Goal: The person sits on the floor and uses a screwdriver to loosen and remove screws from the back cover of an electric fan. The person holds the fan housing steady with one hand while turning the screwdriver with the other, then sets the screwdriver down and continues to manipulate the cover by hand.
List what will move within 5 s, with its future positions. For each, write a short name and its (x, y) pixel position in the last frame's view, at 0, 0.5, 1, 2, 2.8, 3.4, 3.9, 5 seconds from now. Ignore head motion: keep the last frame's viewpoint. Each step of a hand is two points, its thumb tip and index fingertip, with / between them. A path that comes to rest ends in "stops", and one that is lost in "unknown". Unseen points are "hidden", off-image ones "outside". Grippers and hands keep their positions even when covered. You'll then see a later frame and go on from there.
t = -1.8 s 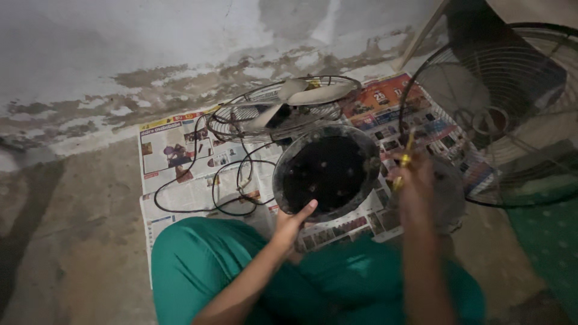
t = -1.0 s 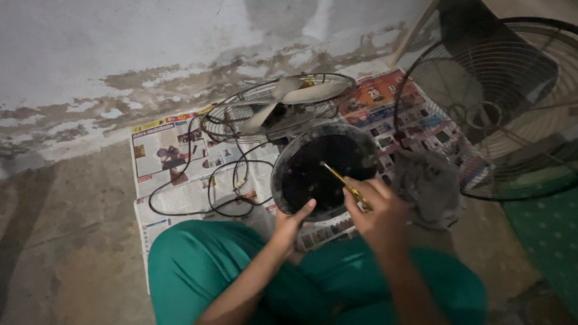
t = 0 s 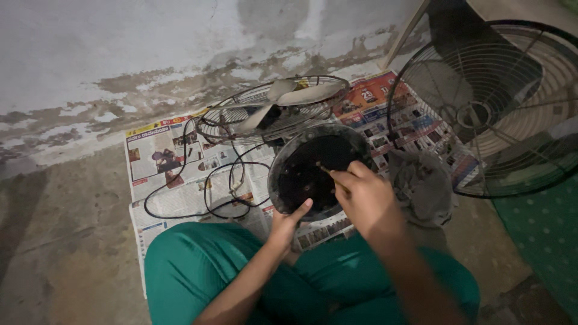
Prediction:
yellow-handled screwdriver: (334, 179) (334, 178) (334, 180) (345, 184) (346, 184) (345, 185) (336, 189) (343, 188)
right hand: (338, 186)/(334, 172) (336, 187)/(335, 172) (336, 187)/(337, 175) (333, 187)/(335, 184) (335, 185)/(341, 185) (334, 184)/(342, 182) (334, 195)/(328, 192) (341, 194)/(339, 189)

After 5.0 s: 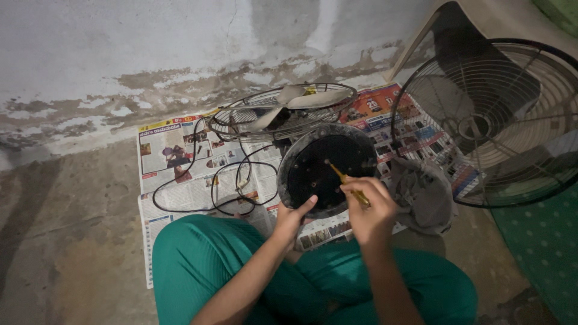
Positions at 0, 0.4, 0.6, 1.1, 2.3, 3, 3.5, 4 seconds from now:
right hand: (347, 190)/(346, 185) (342, 189)/(344, 180) (338, 185)/(341, 174) (354, 179)/(360, 175) (346, 184)/(353, 179) (344, 184)/(351, 179) (348, 190)/(346, 184) (344, 182)/(349, 178)

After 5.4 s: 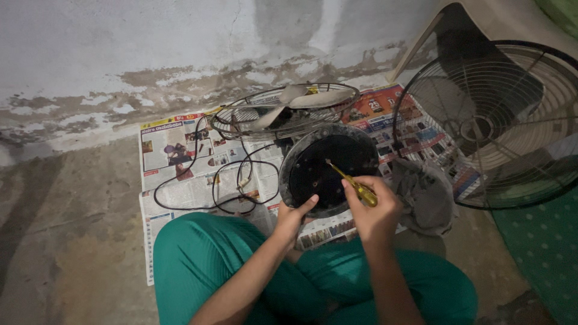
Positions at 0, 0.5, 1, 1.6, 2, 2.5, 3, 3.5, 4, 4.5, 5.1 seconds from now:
yellow-handled screwdriver: (353, 184) (351, 184) (355, 183) (352, 186) (353, 183) (354, 186) (357, 185) (341, 181) stops
right hand: (348, 184)/(355, 181) (348, 186)/(353, 182) (349, 184)/(360, 178) (345, 185)/(351, 179) (346, 187)/(346, 180) (354, 190)/(345, 191) (356, 188)/(354, 196) (327, 170)/(334, 161) stops

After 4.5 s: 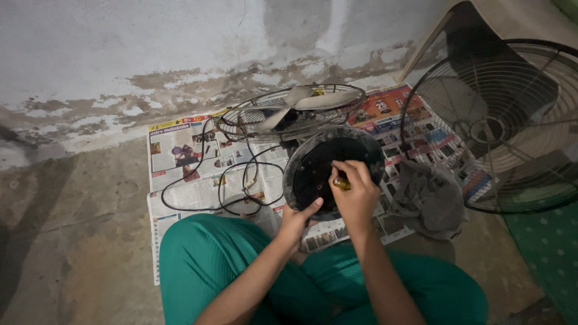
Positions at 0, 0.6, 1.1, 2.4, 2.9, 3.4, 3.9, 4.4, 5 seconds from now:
left hand: (320, 201)/(314, 188) (320, 200)/(314, 187) (320, 201)/(314, 188) (320, 200)/(311, 188) (315, 192)/(313, 186) stops

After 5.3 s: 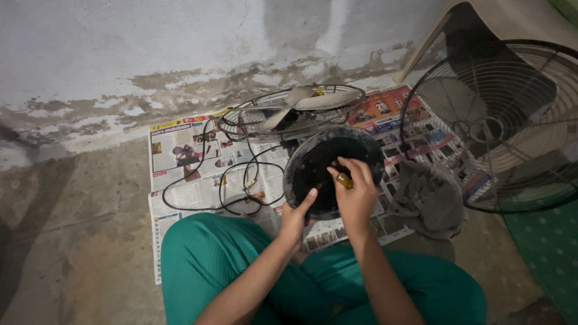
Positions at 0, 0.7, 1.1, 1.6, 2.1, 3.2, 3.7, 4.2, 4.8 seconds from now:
yellow-handled screwdriver: (344, 180) (341, 180) (339, 180) (337, 182) (348, 176) (344, 180) (355, 177) (342, 184) (336, 189)
small metal screw: (334, 163) (334, 165) (332, 166) (331, 166) (334, 164) (335, 164) (337, 164) (330, 171) (322, 176)
left hand: (313, 192)/(313, 189) (314, 191)/(313, 188) (314, 191)/(314, 189) (314, 192)/(314, 189) (314, 191)/(312, 188) (314, 191)/(313, 189) (313, 191)/(313, 187) (313, 191)/(309, 186) (299, 190)/(271, 178)
right hand: (335, 171)/(341, 160) (336, 170)/(337, 161) (332, 169)/(337, 163) (334, 174)/(333, 163) (335, 169)/(339, 160) (341, 174)/(339, 162) (346, 168)/(348, 161) (335, 177)/(340, 171) (328, 178)/(333, 173)

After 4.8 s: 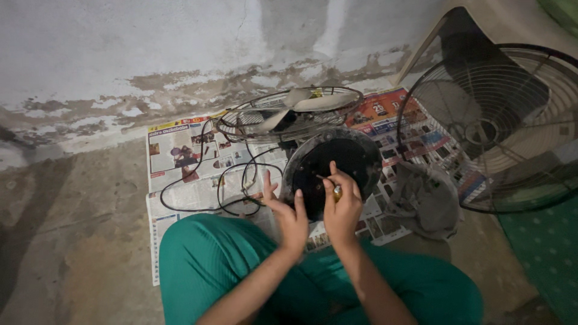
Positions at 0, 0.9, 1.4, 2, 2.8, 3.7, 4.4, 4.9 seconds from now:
yellow-handled screwdriver: (334, 190) (322, 191) (321, 192) (326, 197) (327, 202) (321, 193) (386, 182) (388, 164)
round black fan housing: (331, 174) (333, 174) (334, 173) (337, 176) (343, 180) (335, 174) stops
small metal screw: (321, 177) (311, 177) (251, 157) (198, 136) hidden hidden hidden hidden
left hand: (298, 191)/(270, 178) (304, 180)/(305, 177) (245, 162)/(248, 157) (196, 135)/(193, 135) (206, 149)/(199, 150) (256, 141)/(261, 140) (300, 168)/(293, 167) (308, 176)/(302, 171)
right hand: (326, 179)/(331, 174) (325, 185)/(322, 165) (321, 183)/(319, 160) (322, 187)/(323, 166) (324, 191)/(327, 176) (317, 183)/(319, 164) (373, 172)/(374, 163) (375, 156)/(376, 144)

